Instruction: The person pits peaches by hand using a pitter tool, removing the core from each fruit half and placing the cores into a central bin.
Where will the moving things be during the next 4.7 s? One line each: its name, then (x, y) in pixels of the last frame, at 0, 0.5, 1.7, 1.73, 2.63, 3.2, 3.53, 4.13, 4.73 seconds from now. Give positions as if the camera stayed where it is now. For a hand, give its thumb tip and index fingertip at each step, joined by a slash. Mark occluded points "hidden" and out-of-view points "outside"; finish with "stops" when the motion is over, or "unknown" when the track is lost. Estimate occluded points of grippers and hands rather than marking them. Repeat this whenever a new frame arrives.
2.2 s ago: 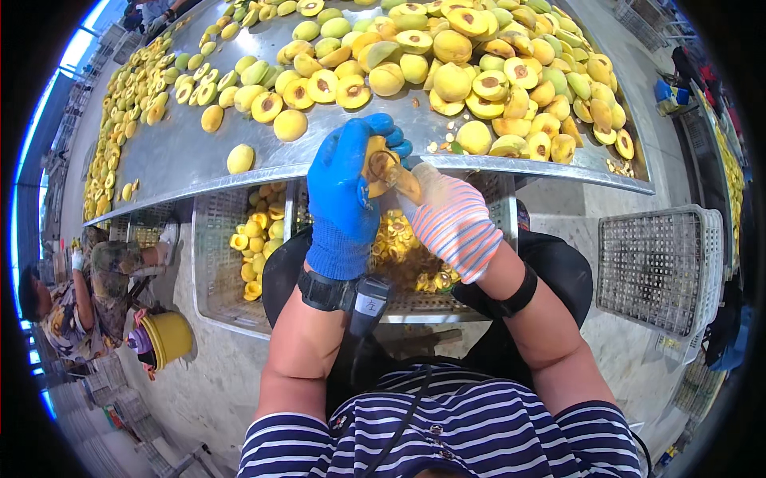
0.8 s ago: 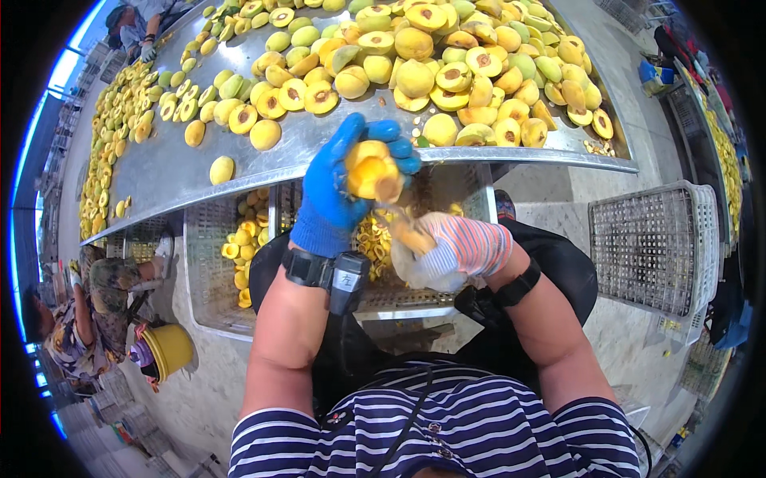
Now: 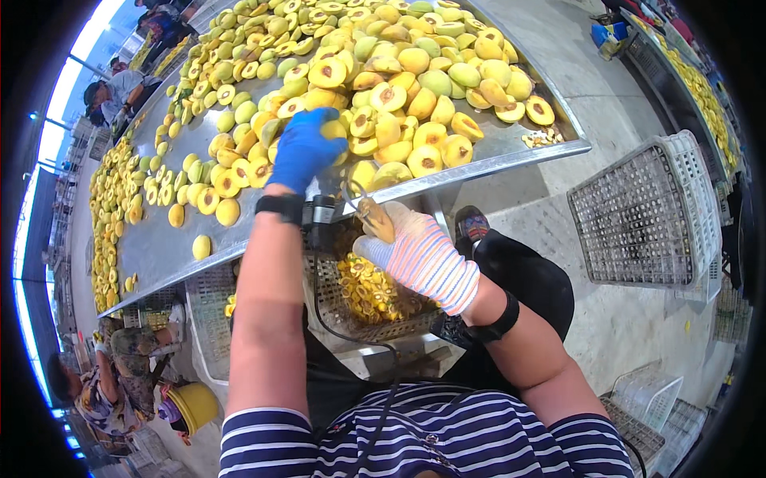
wooden-handled pitter tool: (371, 214) (325, 235) (321, 236) (322, 236) (337, 245) (334, 244) (338, 252) (325, 255) (317, 266)
yellow peach half: (333, 134) (298, 221) (288, 229) (289, 229) (300, 223) (308, 229) (301, 230) (309, 228) (312, 242)
left hand: (339, 143)/(328, 117) (255, 205)/(296, 179) (257, 214)/(291, 193) (257, 213)/(294, 193) (304, 202)/(318, 199) (283, 195)/(316, 194) (289, 204)/(302, 191) (297, 197)/(317, 200) (290, 199)/(325, 213)
right hand: (358, 247)/(376, 227) (321, 264)/(337, 246) (330, 252)/(340, 237) (333, 251)/(342, 237) (331, 268)/(340, 255) (333, 264)/(340, 252) (323, 277)/(328, 267) (313, 285)/(324, 286) (313, 303)/(323, 308)

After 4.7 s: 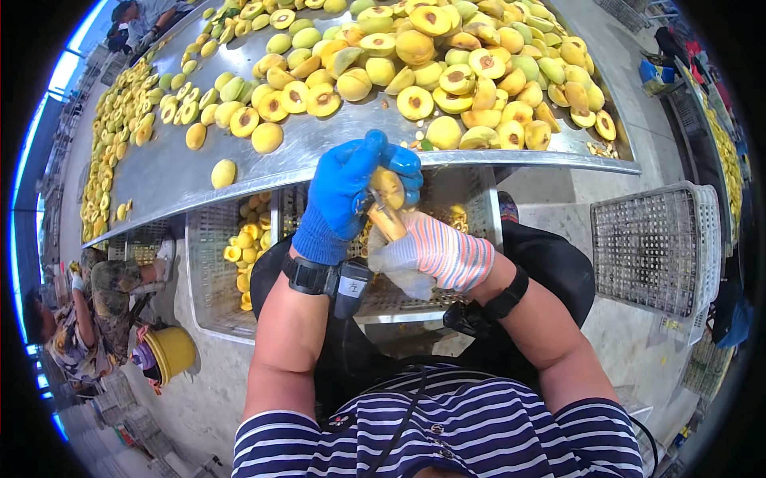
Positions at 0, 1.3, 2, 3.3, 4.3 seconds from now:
wooden-handled pitter tool: (383, 219) (458, 187) (382, 174) (383, 172) (425, 236)
yellow peach half: (415, 103) (406, 99) (337, 152) (354, 150) (274, 194)
left hand: (374, 134)/(407, 160) (400, 102)/(381, 105) (312, 128)/(349, 111) (333, 111)/(368, 119) (242, 146)/(281, 146)
right hand: (373, 262)/(381, 269) (451, 210)/(465, 198) (361, 205)/(372, 195) (379, 197)/(394, 185) (445, 264)/(449, 244)

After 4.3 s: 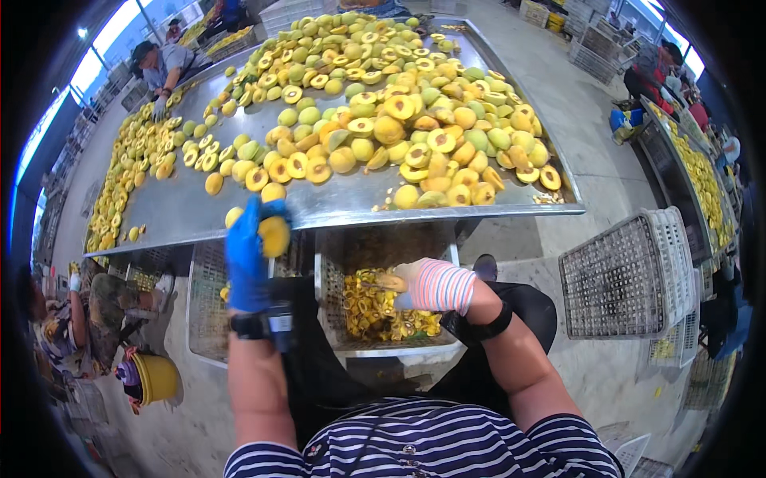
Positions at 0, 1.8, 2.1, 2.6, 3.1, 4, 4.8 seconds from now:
wooden-handled pitter tool: (385, 282) (417, 205) (413, 161) (355, 206) (359, 214) (362, 230) (352, 237)
yellow peach half: (407, 196) (264, 185) (288, 188) (313, 191) (319, 193) (339, 213) (340, 209)
left hand: (252, 202)/(278, 206) (284, 194)/(266, 165) (278, 173)/(303, 157) (299, 169)/(335, 163) (318, 178)/(340, 165) (341, 191)/(356, 203) (349, 186)/(363, 192)
right hand: (401, 303)/(406, 289) (421, 208)/(423, 206) (408, 188)/(417, 174) (356, 225)/(371, 213) (350, 231)/(364, 222) (377, 239)/(382, 234) (334, 262)/(343, 263)

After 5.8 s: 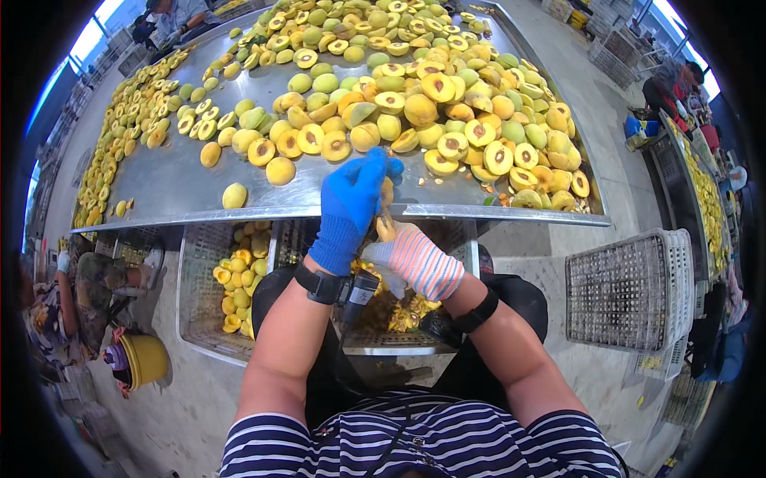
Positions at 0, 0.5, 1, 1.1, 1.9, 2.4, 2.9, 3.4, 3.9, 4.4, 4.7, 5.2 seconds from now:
wooden-handled pitter tool: (384, 223) (383, 235) (394, 264) (407, 273) (379, 223) (377, 201) (368, 218) (371, 232) (376, 244) (394, 256) (389, 239) (376, 221)
yellow peach half: (385, 191) (387, 210) (309, 222) (249, 245) hidden hidden hidden hidden hidden hidden hidden hidden
yellow peach half: (280, 170) (280, 170) (280, 170) (280, 170) (315, 175) (353, 188) (356, 190) (367, 199) (370, 214) hidden hidden hidden
yellow peach half: (235, 196) (235, 196) (235, 196) (235, 196) (235, 196) (235, 196) (235, 196) (235, 196) (235, 196) (235, 196) (237, 191) (355, 203)
left hand: (378, 153)/(395, 170) (378, 161)/(408, 189) (273, 191)/(305, 186) (226, 213)/(252, 208) (306, 171)/(314, 144) (323, 163)/(356, 150) (347, 175)/(359, 161) (358, 158)/(379, 170) (344, 162)/(395, 186) (211, 183)/(205, 178) (241, 169)/(243, 165) (332, 169)/(365, 165)
right hand: (361, 248)/(369, 251) (368, 273)/(379, 275) (401, 301)/(405, 293) (422, 290)/(428, 276) (368, 248)/(383, 232) (361, 229)/(377, 216) (361, 241)/(363, 226) (352, 266)/(356, 262) (370, 282)/(371, 285) (404, 277)/(414, 264) (386, 264)/(396, 246) (369, 248)/(384, 233)

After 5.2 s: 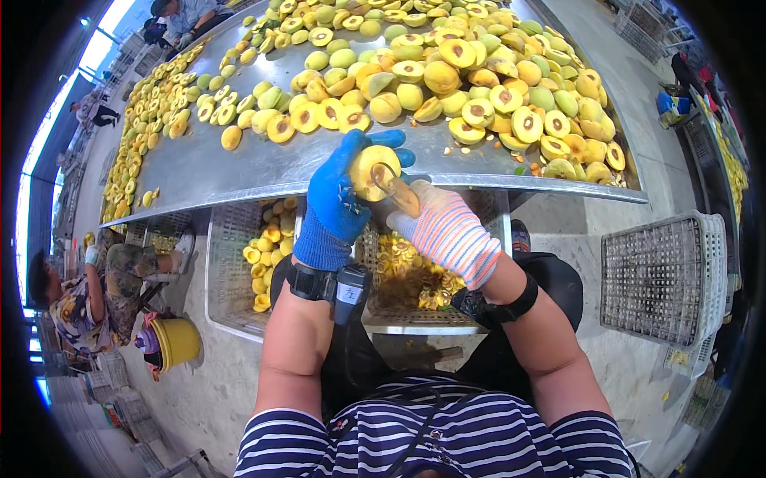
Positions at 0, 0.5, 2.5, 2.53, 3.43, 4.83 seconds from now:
wooden-handled pitter tool: (399, 191) (397, 195) (271, 335) (266, 338) (244, 365) (444, 247)
yellow peach half: (375, 172) (365, 175) (231, 341) (224, 343) (198, 374) (390, 237)
left hand: (348, 137)/(384, 132) (352, 144)/(385, 145) (240, 271)/(262, 273) (238, 278)/(257, 280) (193, 308)/(211, 285) (376, 191)/(405, 201)
right hand: (392, 219)/(408, 204) (414, 208)/(422, 195) (284, 364)/(297, 361) (280, 367)/(293, 364) (252, 386)/(259, 379) (445, 280)/(459, 260)

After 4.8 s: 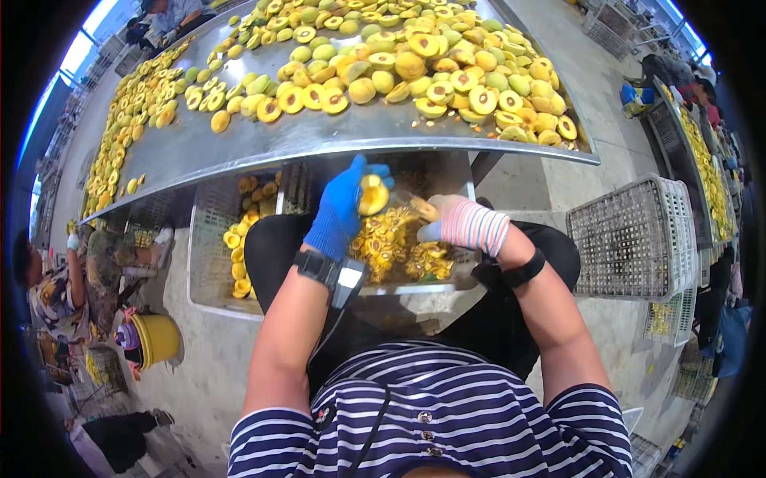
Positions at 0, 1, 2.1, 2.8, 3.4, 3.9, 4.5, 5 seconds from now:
wooden-handled pitter tool: (419, 207) (424, 162) (395, 170) (401, 165) (361, 164) (392, 180) (416, 187) (399, 198)
yellow peach half: (334, 102) hidden (335, 127) (379, 152) (350, 144) (385, 155) (417, 154) (400, 171)
left hand: (359, 158)/(384, 169) (355, 100)/(352, 92) (327, 118)/(332, 102) (357, 116)/(389, 124) (366, 108)/(375, 110) (383, 113)/(403, 134) (424, 107)/(439, 140) (418, 128)/(427, 154)
right hand: (422, 234)/(433, 220) (430, 174)/(428, 172) (384, 202)/(378, 179) (397, 188)/(392, 178) (363, 204)/(368, 198) (380, 201)/(382, 203) (399, 220)/(411, 222) (380, 235)/(393, 240)

